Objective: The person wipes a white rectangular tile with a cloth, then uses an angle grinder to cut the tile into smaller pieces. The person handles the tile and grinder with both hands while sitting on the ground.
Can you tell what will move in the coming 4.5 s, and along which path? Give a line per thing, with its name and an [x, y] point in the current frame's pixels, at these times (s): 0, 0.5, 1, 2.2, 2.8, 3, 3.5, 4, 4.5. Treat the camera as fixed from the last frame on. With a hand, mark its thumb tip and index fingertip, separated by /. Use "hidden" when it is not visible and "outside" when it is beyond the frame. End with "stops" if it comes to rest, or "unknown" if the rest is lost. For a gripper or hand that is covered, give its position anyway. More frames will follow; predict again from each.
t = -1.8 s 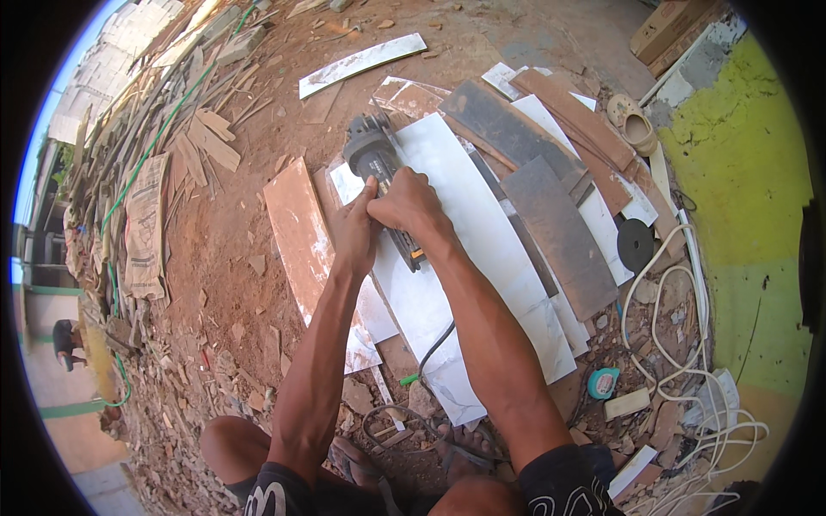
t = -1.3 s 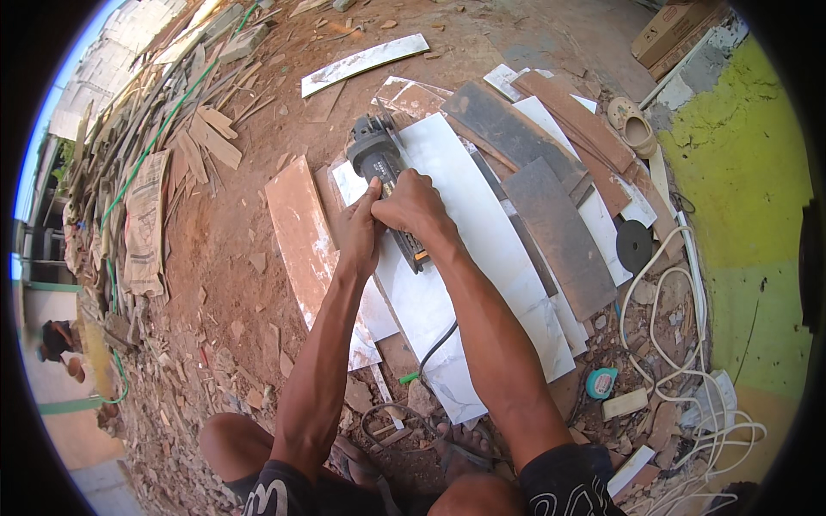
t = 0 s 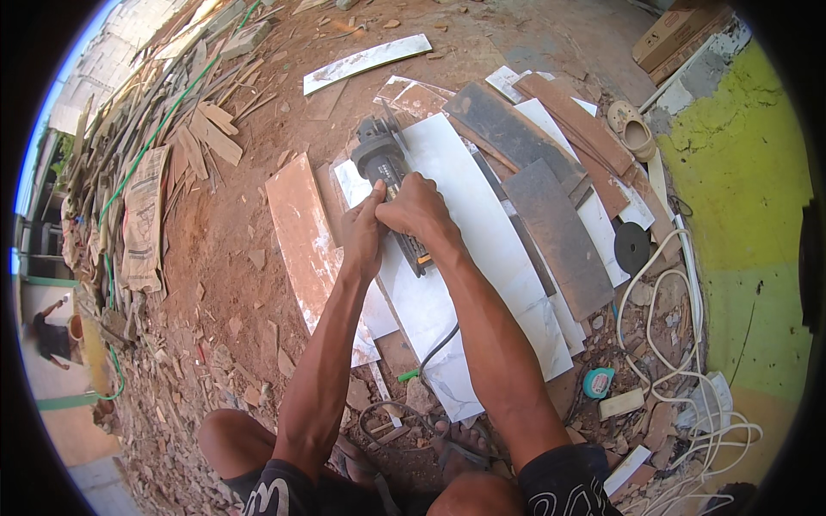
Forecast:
dark grey corded angle grinder: [391, 188] [392, 190] [394, 191] [397, 197] [399, 201] [400, 202] [401, 205] stops
left hand: [377, 185]/[394, 195] [381, 187]/[397, 199] [382, 189]/[400, 198] [385, 195]/[404, 205] [386, 199]/[406, 208] [387, 200]/[406, 210] [388, 202]/[406, 214] [390, 206]/[407, 217] [391, 210]/[409, 220]
right hand: [384, 206]/[405, 201] [384, 209]/[406, 205] [387, 212]/[408, 208] [392, 218]/[411, 214] [393, 221]/[416, 214] [394, 223]/[418, 215] [392, 227]/[417, 217] stops

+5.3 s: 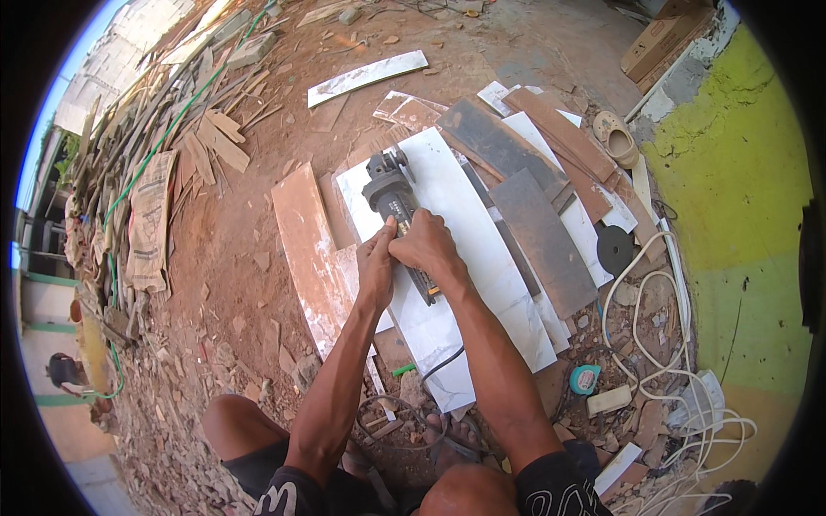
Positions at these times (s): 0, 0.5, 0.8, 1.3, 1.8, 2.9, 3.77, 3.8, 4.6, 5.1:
dark grey corded angle grinder: [401, 221] [404, 224] [404, 225] [407, 228] [407, 231] [411, 239] [415, 252] [415, 252] [406, 231] [405, 225]
left hand: [389, 220]/[406, 230] [392, 224]/[409, 232] [393, 226]/[409, 234] [394, 229]/[411, 236] [395, 231]/[412, 241] [399, 243]/[417, 249] [403, 257]/[420, 260] [403, 257]/[420, 260] [394, 231]/[410, 242] [393, 224]/[408, 234]
right hand: [393, 238]/[418, 230] [396, 242]/[421, 234] [396, 244]/[421, 236] [398, 247]/[424, 239] [399, 250]/[425, 241] [407, 263]/[430, 252] [412, 274]/[434, 264] [412, 275]/[434, 265] [400, 251]/[422, 243] [396, 243]/[419, 236]

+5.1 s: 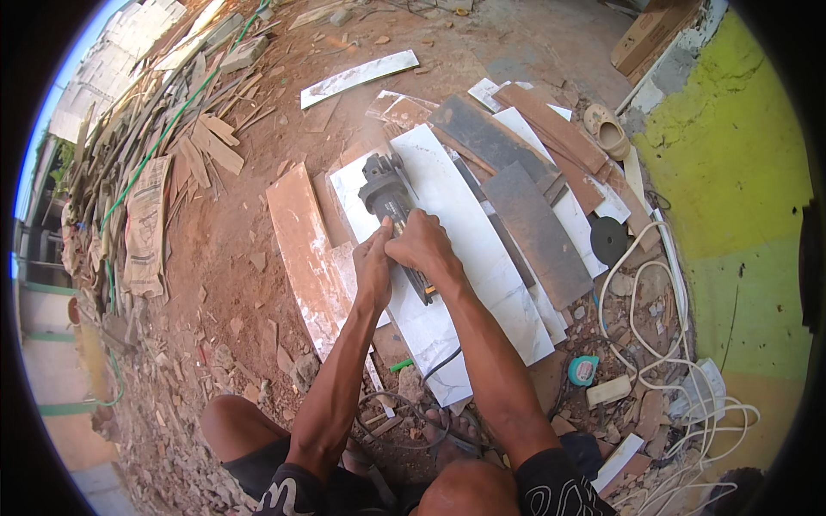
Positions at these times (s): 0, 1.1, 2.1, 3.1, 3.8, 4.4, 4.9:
dark grey corded angle grinder: [398, 221] [407, 239] [412, 249] [416, 258] [420, 263] [423, 270] [426, 277]
left hand: [386, 220]/[401, 230] [394, 241]/[412, 247] [400, 252]/[417, 254] [406, 261]/[420, 272] [409, 268]/[424, 266] [412, 276]/[428, 273] [416, 282]/[431, 277]
right hand: [389, 238]/[412, 232] [400, 258]/[425, 249] [406, 269]/[431, 259] [415, 280]/[435, 269] [414, 286]/[439, 275] [421, 292]/[441, 282] [425, 298]/[444, 287]

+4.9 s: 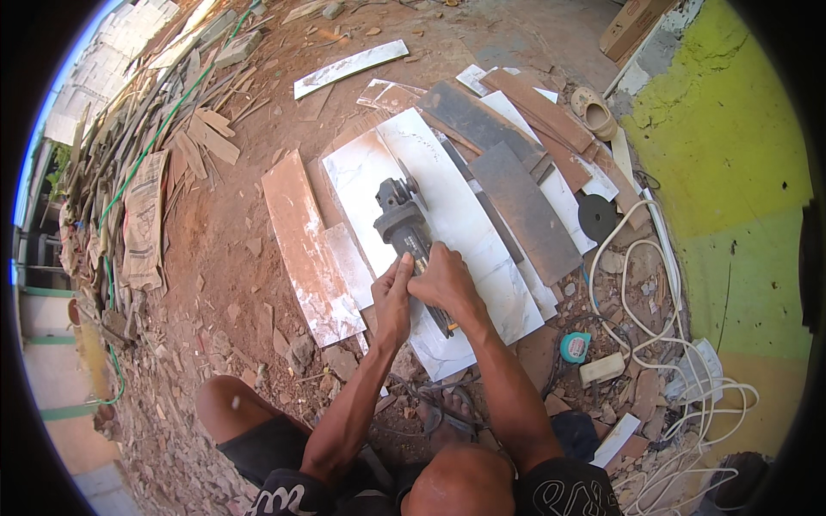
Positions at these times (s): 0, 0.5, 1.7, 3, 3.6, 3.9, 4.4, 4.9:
dark grey corded angle grinder: [417, 253] [407, 236] [404, 228] [413, 246] [415, 250] [417, 253] [420, 256] [423, 262]
left hand: [406, 257]/[421, 254] [396, 239]/[411, 240] [392, 230]/[409, 236] [402, 249]/[418, 249] [406, 255]/[420, 252] [407, 258]/[421, 254] [410, 262]/[422, 258] [413, 267]/[426, 263]
right hand: [416, 274]/[435, 264] [407, 258]/[426, 249] [397, 247]/[420, 240] [410, 265]/[432, 254] [413, 271]/[435, 260] [414, 273]/[436, 263] [415, 277]/[438, 267] [418, 283]/[440, 272]

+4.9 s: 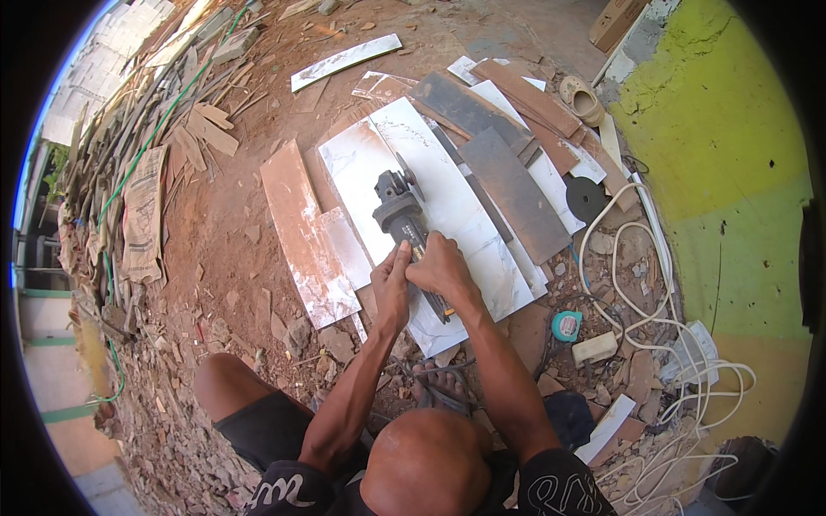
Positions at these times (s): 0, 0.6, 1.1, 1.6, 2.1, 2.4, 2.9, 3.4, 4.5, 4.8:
dark grey corded angle grinder: [414, 241] [417, 247] [420, 252] [423, 257] [425, 260] [416, 246] [407, 230] [410, 234] [423, 258] [425, 260]
left hand: [404, 245]/[418, 243] [407, 251]/[421, 248] [410, 256]/[423, 252] [413, 261]/[426, 257] [414, 264]/[426, 259] [407, 251]/[420, 248] [396, 231]/[410, 233] [399, 236]/[411, 239] [412, 262]/[425, 260] [414, 265]/[427, 261]
right hand: [410, 261]/[431, 251] [415, 266]/[434, 257] [417, 271]/[437, 261] [419, 276]/[440, 266] [421, 279]/[441, 267] [415, 265]/[433, 256] [402, 246]/[424, 239] [404, 252]/[426, 244] [418, 276]/[440, 267] [420, 280]/[442, 269]

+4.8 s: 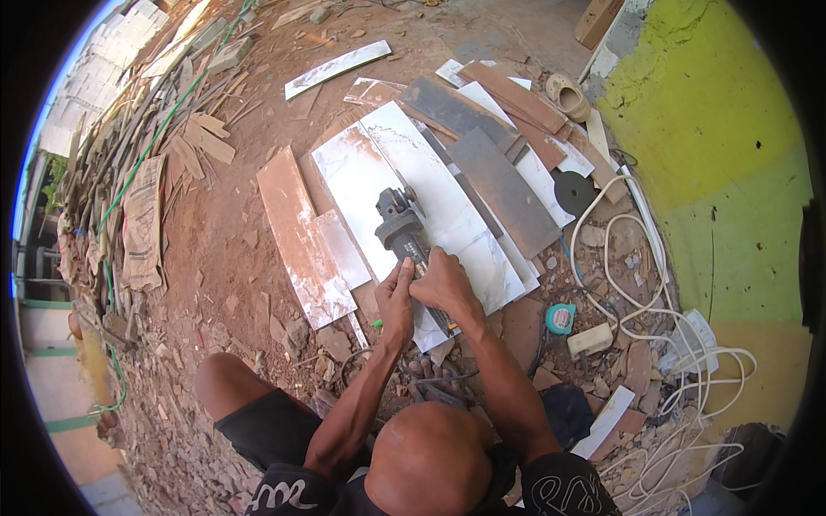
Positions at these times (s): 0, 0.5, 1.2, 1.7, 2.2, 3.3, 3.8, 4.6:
dark grey corded angle grinder: [417, 258] [421, 264] [426, 272] [428, 276] [423, 267] [427, 275] [431, 280] [435, 287]
left hand: [407, 263]/[419, 259] [411, 269]/[423, 265] [416, 278]/[428, 273] [419, 283]/[430, 277] [413, 272]/[425, 267] [416, 281]/[429, 276] [422, 286]/[433, 280] [427, 294]/[438, 288]

